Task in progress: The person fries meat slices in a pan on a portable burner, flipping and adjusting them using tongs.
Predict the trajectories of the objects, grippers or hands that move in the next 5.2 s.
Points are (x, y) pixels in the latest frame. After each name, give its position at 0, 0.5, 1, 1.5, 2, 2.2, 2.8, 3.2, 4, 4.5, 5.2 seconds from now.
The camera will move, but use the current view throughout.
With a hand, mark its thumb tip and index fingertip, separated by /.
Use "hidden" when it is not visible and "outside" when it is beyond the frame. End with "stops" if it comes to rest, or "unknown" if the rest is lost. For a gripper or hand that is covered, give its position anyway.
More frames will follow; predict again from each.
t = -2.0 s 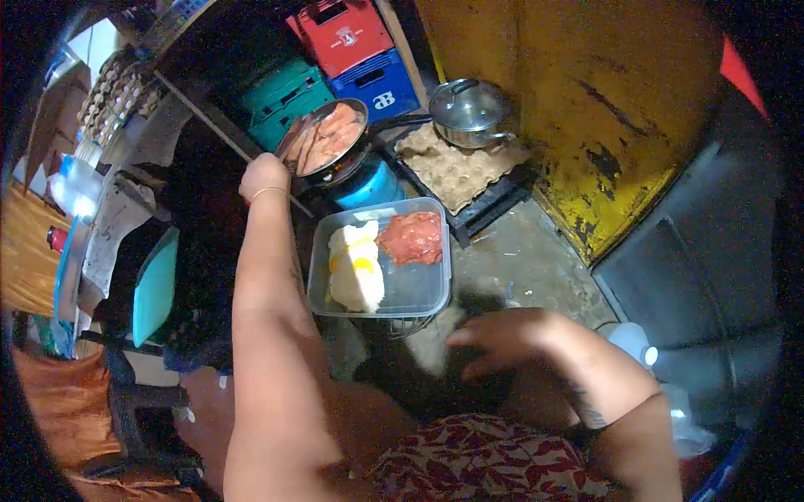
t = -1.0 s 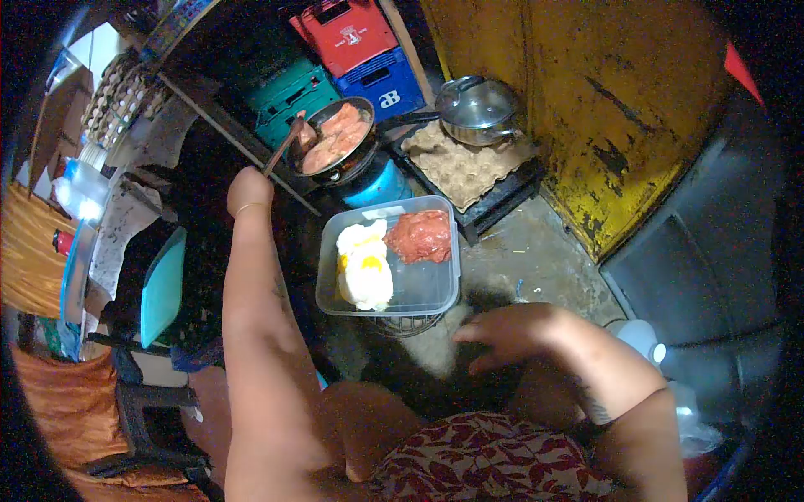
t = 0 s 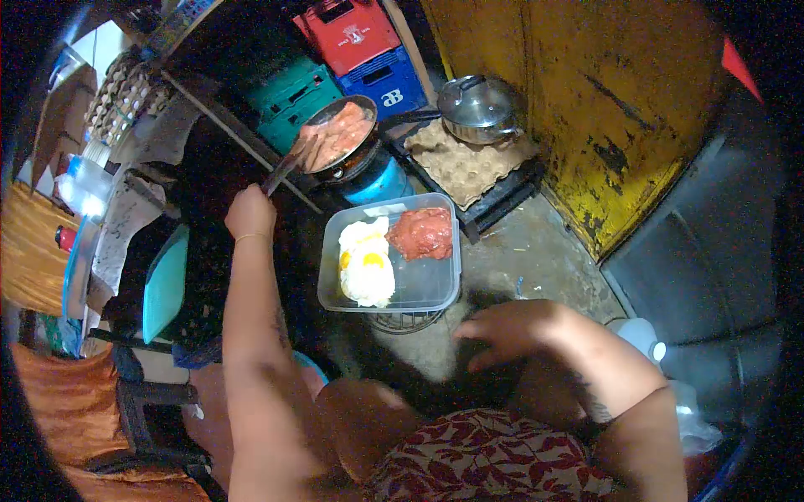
metal tongs with red handle: (288, 164) (293, 165) (276, 162) (278, 169) (287, 170) (292, 185) (298, 224) (350, 270) (348, 278) (364, 271) (364, 276)
left hand: (262, 200)/(257, 198) (258, 172)/(259, 174) (240, 181)/(242, 185) (250, 190)/(245, 190) (259, 202)/(256, 202) (271, 216)/(268, 215) (303, 273)/(299, 274) (334, 305)/(325, 298) (333, 314)/(326, 308) (345, 301)/(344, 296) (361, 312)/(351, 303)
right hand: (474, 369)/(463, 339) (471, 374)/(457, 335) (480, 376)/(462, 338) (485, 375)/(467, 337) (478, 362)/(467, 326) (473, 348)/(460, 316) (465, 326)/(471, 293) (441, 286)/(452, 272) (467, 254)/(465, 249) (450, 249)/(464, 231) (472, 337)/(467, 304)

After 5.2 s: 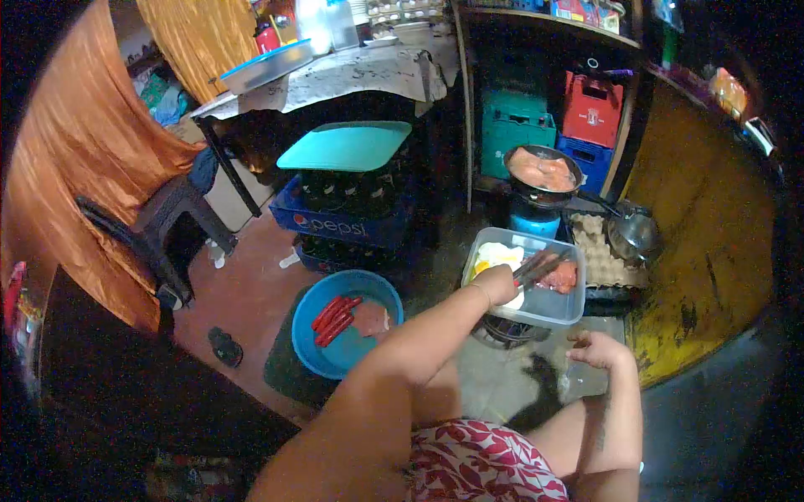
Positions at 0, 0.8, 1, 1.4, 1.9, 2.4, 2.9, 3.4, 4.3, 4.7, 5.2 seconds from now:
metal tongs with red handle: (533, 269) (537, 259) (545, 265) (549, 264) (552, 265) (554, 267) (555, 267) (557, 268) (531, 172) (539, 176) (556, 175)
left hand: (512, 289)/(503, 280) (534, 284)/(528, 295) (539, 290)/(533, 301) (541, 291)/(536, 301) (543, 290)/(535, 302) (542, 293)/(536, 306) (543, 295)/(534, 305) (544, 297)/(534, 303) (516, 164)/(509, 165) (528, 164)/(522, 163) (543, 164)/(537, 165)

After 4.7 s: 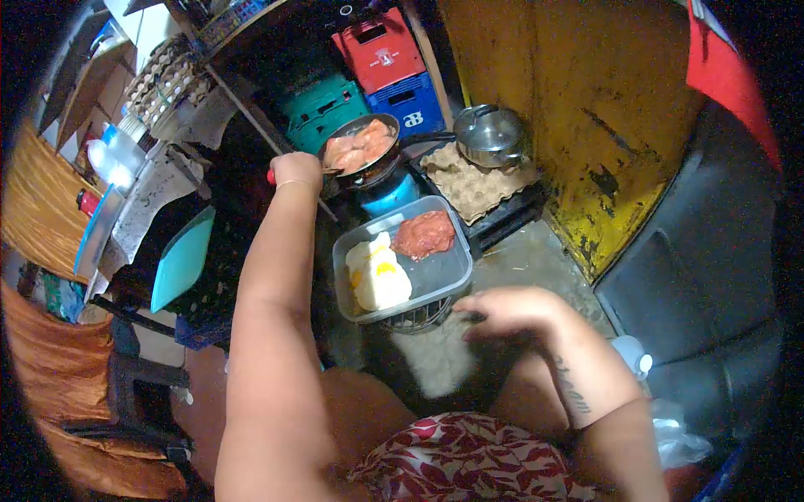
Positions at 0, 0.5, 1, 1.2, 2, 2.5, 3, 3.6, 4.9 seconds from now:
metal tongs with red handle: (328, 172) (338, 161) (334, 164) (338, 163) (342, 159) (342, 162) (345, 167) (353, 159) (358, 137)
pink meat slice: hidden hidden hidden hidden hidden hidden hidden (345, 146) (363, 134)
left hand: (306, 172)/(305, 174) (314, 164)/(314, 168) (306, 168)/(305, 171) (312, 166)/(312, 168) (325, 184)/(320, 179) (329, 188)/(321, 194) (330, 193)/(320, 201) (332, 182)/(330, 180) (337, 147)/(335, 150)

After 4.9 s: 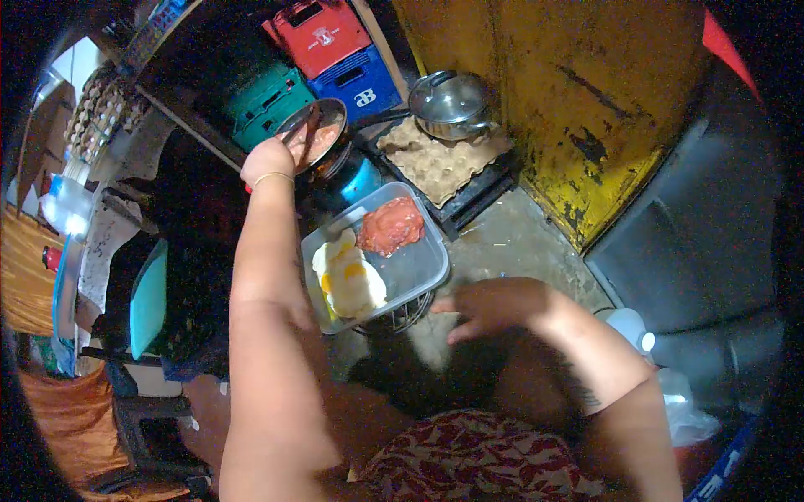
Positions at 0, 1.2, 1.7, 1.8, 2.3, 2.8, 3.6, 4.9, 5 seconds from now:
metal tongs with red handle: (298, 133) (282, 155) (305, 135) (308, 134) (287, 139) (289, 226) (350, 279) (226, 413) (245, 434)
left hand: (275, 150)/(275, 153) (262, 172)/(261, 172) (277, 154)/(279, 156) (282, 151)/(283, 154) (277, 174)/(265, 172) (295, 279)/(299, 278) (343, 311)/(337, 304) (256, 450)/(247, 442) (267, 462)/(260, 458)
right hand: (452, 348)/(439, 312) (450, 346)/(434, 309) (455, 346)/(439, 310) (456, 344)/(441, 309) (456, 340)/(440, 304) (452, 353)/(443, 315) (430, 384)/(422, 344) (430, 362)/(420, 329) (432, 362)/(423, 328)

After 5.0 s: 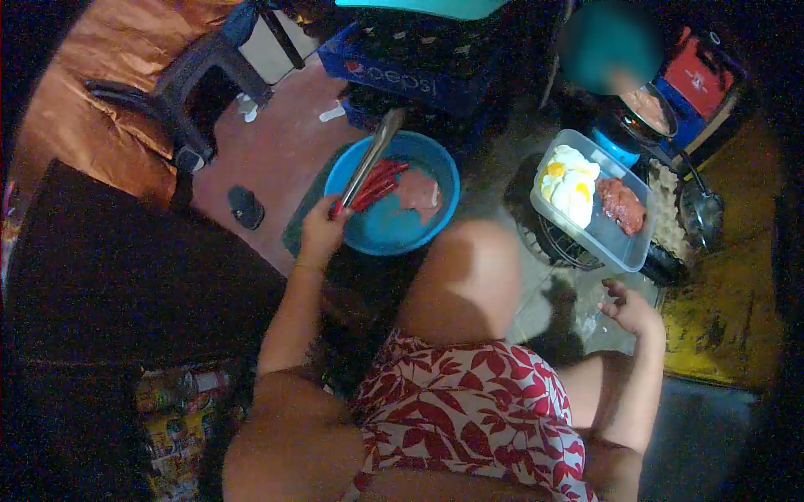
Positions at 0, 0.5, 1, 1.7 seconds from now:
metal tongs with red handle: (366, 166) (370, 204) (394, 207) (416, 206)
left hand: (349, 209)/(342, 199) (368, 238)/(360, 238) (387, 239)/(379, 241) (412, 239)/(410, 240)

